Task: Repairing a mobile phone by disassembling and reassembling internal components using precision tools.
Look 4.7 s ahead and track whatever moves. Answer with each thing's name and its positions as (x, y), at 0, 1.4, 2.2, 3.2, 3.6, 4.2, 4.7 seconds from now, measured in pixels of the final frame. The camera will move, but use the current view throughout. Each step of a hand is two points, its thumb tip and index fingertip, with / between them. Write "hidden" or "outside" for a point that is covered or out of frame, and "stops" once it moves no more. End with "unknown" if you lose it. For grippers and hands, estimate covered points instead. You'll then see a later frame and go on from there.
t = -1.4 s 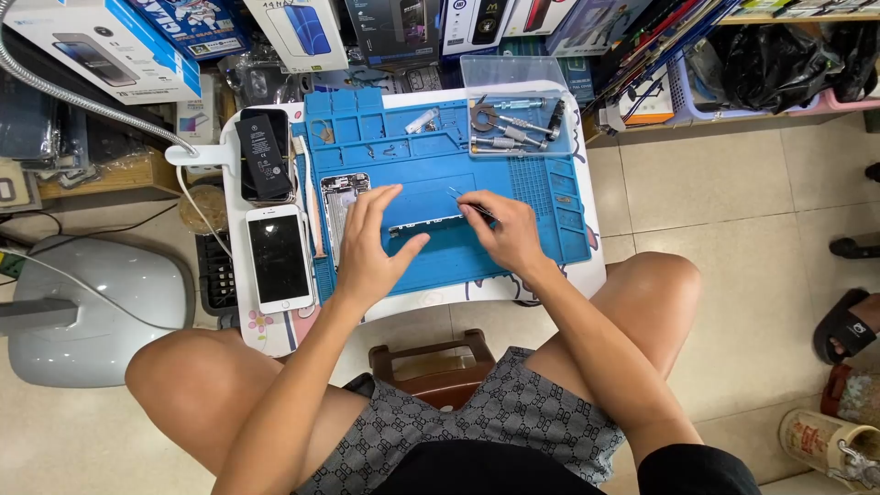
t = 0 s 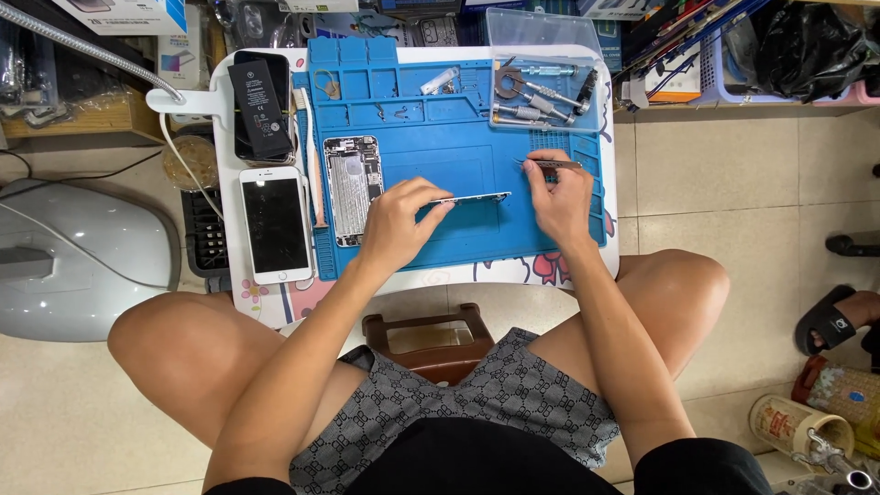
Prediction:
metal tweezers: (553, 164) (548, 160) (507, 178) (506, 178) (507, 180) (500, 225) (497, 226)
right hand: (530, 161)/(528, 159) (528, 157)/(523, 155) (476, 186)/(469, 182) (473, 186)/(466, 186) (476, 189)/(468, 185) (475, 210)/(461, 209) (480, 210)/(463, 212)

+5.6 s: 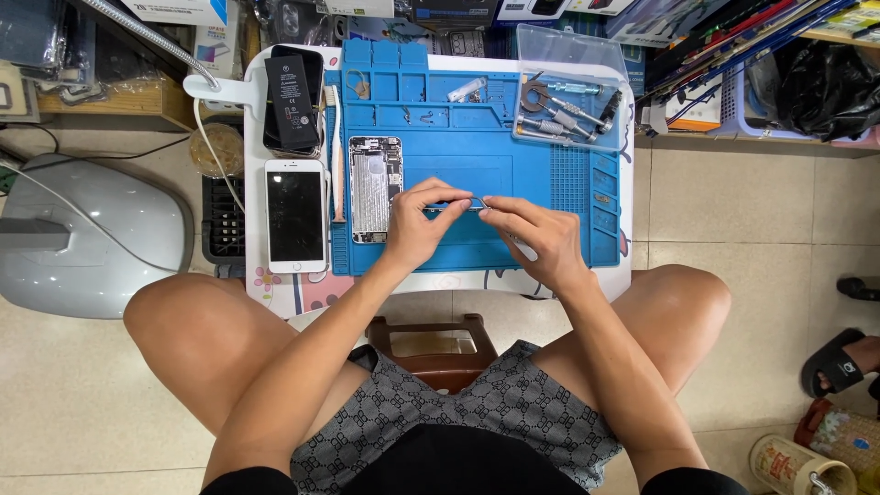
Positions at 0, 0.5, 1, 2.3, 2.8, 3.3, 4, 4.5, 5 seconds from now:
metal tweezers: (512, 235) (512, 234) (521, 222) (509, 216) (508, 217) (510, 216) (508, 217) (527, 207) (545, 205)
right hand: (502, 219)/(478, 217) (500, 220)/(478, 217) (493, 207)/(481, 209) (486, 216)/(482, 208) (487, 217)/(481, 209) (489, 216)/(484, 208) (486, 218)/(481, 209) (501, 205)/(498, 197) (550, 204)/(533, 188)

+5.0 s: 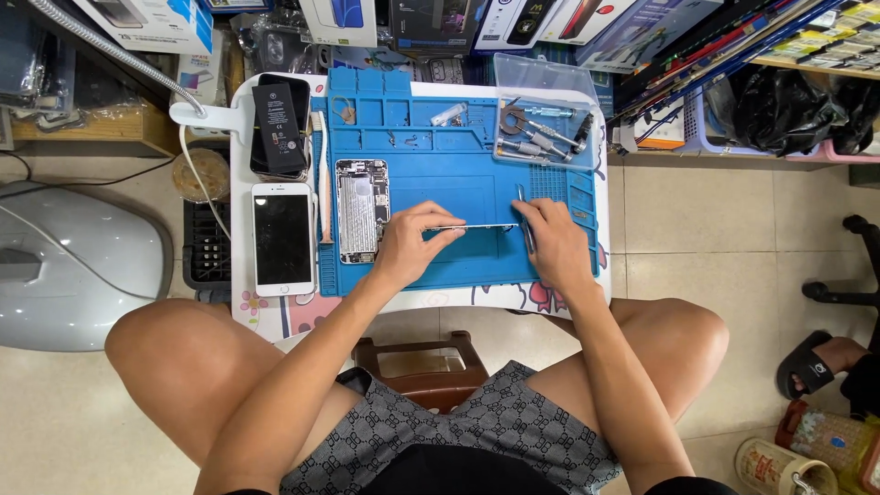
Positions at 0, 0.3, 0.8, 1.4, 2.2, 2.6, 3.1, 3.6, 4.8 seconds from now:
white wireless earbud: hidden hidden hidden hidden hidden hidden (285, 222) (276, 240) (276, 244)
right hand: (531, 222)/(515, 207) (538, 224)/(514, 210) (548, 152)/(553, 145) (491, 228)/(483, 209) (493, 225)/(484, 223) stops

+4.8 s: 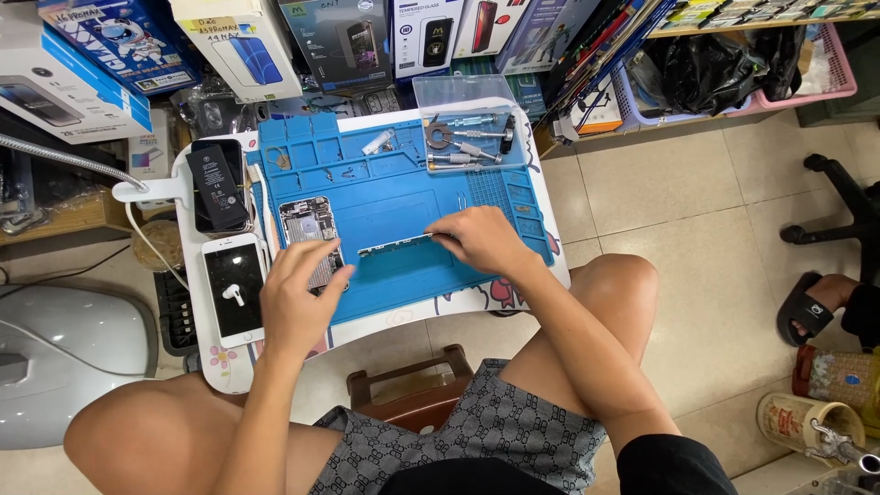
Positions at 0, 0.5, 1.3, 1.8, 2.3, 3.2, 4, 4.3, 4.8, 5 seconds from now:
silver precision screwdriver: (472, 150) (472, 150) (472, 147) (490, 151) (451, 187) (423, 216) stops
left hand: (346, 265)/(339, 242) (404, 246)/(407, 235) (403, 238)/(406, 235) stops
right hand: (437, 235)/(429, 236) (435, 234)/(428, 234) (479, 149)/(482, 145) (480, 157)/(480, 147) (441, 197)/(444, 189) (406, 225)/(406, 220) stops

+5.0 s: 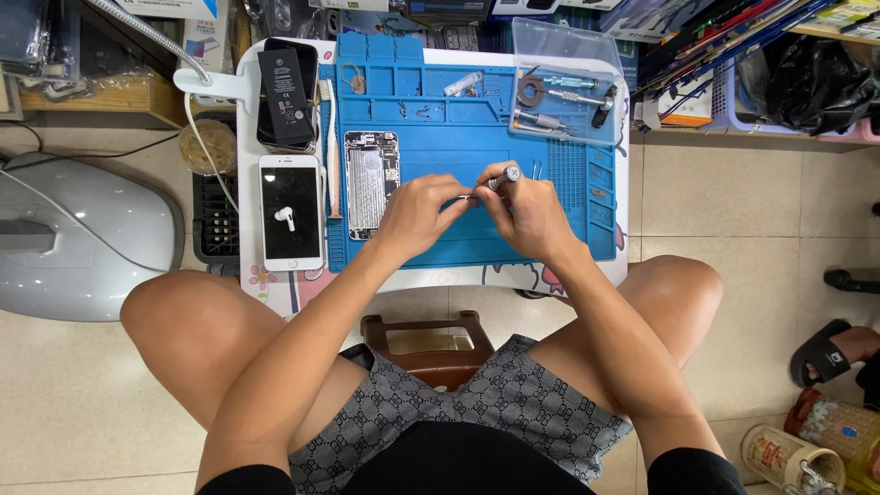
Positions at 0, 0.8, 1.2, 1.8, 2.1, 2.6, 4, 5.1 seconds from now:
silver precision screwdriver: (499, 180) (489, 187) (492, 183) hidden hidden hidden (614, 96) (569, 117)
right hand: (483, 188)/(482, 182) (472, 194)/(475, 188) (471, 186)/(481, 154) (476, 174)/(469, 173) (470, 175)/(468, 169) (471, 175)/(468, 174) (625, 108)/(622, 99) (547, 170)/(533, 159)

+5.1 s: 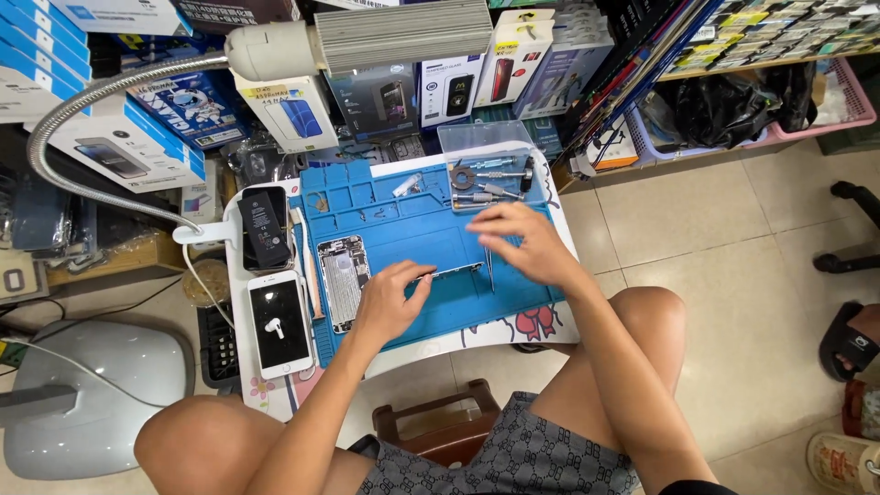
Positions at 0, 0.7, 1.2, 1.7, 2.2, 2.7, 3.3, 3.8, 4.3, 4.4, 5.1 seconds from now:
phone screen assembly: (437, 275) (436, 271) (417, 278) (414, 282) (413, 280) (416, 276) (422, 279) (430, 278) (447, 281) (444, 281) (442, 267)
metal tweezers: (488, 263) (488, 263) (488, 263) (488, 263) (488, 263) (488, 263) (488, 263) (488, 263) (492, 255) (500, 260) (548, 242)
left hand: (429, 275)/(437, 272) (402, 281)/(408, 276) (410, 283)/(416, 277) (410, 283)/(417, 279) (407, 288)/(409, 284) (405, 287)/(408, 283) (404, 289)/(408, 285) (425, 281)/(430, 277) (423, 291)/(429, 285) (421, 290)/(428, 283) (420, 278)/(430, 268)
right hand: (481, 236)/(468, 230) (463, 277)/(460, 274) (436, 274)/(430, 273) (428, 276)/(422, 275) (426, 275)/(420, 275) (441, 271)/(431, 271) (442, 272)/(436, 277) (446, 273)/(443, 271) (481, 247)/(485, 236) (486, 246)/(488, 237) (567, 236)/(556, 214)

